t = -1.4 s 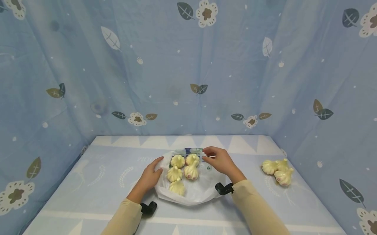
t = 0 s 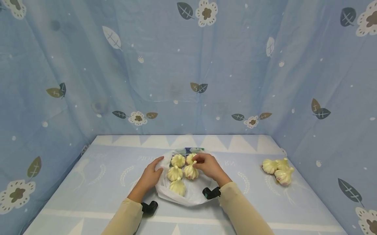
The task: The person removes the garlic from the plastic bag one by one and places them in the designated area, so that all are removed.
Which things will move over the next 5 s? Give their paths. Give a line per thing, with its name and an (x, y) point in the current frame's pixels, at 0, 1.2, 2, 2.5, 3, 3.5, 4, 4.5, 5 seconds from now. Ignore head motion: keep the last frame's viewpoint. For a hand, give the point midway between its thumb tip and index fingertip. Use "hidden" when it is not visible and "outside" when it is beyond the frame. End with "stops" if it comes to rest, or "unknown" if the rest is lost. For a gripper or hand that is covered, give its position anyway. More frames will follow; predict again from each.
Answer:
garlic bulb: (191, 172) (192, 172) (199, 168) (206, 164) (213, 161) (223, 158) (234, 154) (243, 152) (249, 149)
right hand: (191, 163) (192, 163) (199, 159) (205, 156) (213, 152) (224, 149) (236, 146) (245, 144) (251, 143)

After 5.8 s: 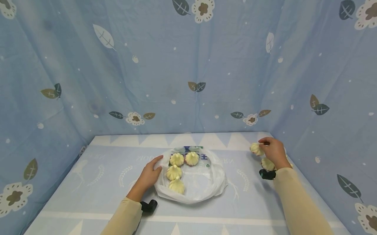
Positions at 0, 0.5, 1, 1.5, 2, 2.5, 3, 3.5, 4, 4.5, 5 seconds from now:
right hand: (258, 144) (260, 144) (263, 145) (263, 145) (264, 145) (262, 142) (253, 140) (238, 142) (223, 143) (211, 144) (202, 146)

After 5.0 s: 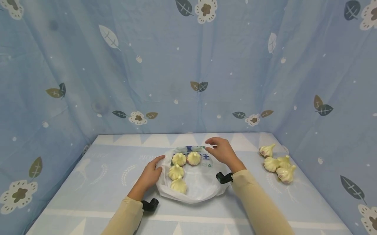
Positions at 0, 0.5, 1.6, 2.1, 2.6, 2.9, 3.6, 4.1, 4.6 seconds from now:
garlic bulb: (194, 159) (194, 159) (194, 158) (194, 159) (195, 157) (197, 156) (209, 155) (222, 155) (232, 156)
right hand: (204, 146) (196, 151) (192, 154) (193, 153) (195, 151) (197, 150) (210, 148) (223, 147) (234, 150)

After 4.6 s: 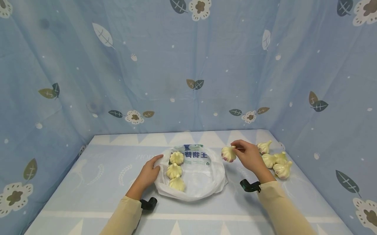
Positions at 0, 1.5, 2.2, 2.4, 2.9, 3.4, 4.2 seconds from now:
garlic bulb: (229, 154) (257, 167) (265, 170) (267, 171) stops
right hand: (231, 148) (259, 158) (266, 161) (268, 162) (269, 163) (267, 160) (245, 156)

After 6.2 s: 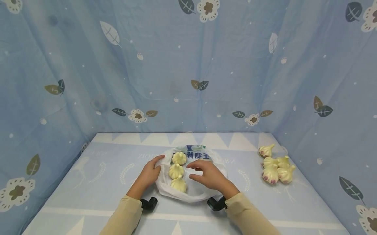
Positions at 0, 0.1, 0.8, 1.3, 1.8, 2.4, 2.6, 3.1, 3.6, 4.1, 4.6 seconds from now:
garlic bulb: (178, 185) (178, 185) (178, 185) (179, 184) (181, 182) (189, 179) (192, 176) (200, 169) (211, 161) (223, 157) (236, 154)
right hand: (186, 173) (184, 174) (176, 179) (177, 179) (180, 177) (188, 172) (191, 170) (199, 162) (211, 155) (225, 151) (238, 148)

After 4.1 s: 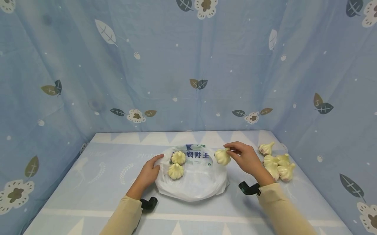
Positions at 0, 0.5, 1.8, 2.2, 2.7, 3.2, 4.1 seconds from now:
garlic bulb: (223, 157) (236, 153) (255, 158) (257, 159) stops
right hand: (224, 150) (238, 147) (257, 151) (259, 152) (258, 154) (256, 150) (226, 148)

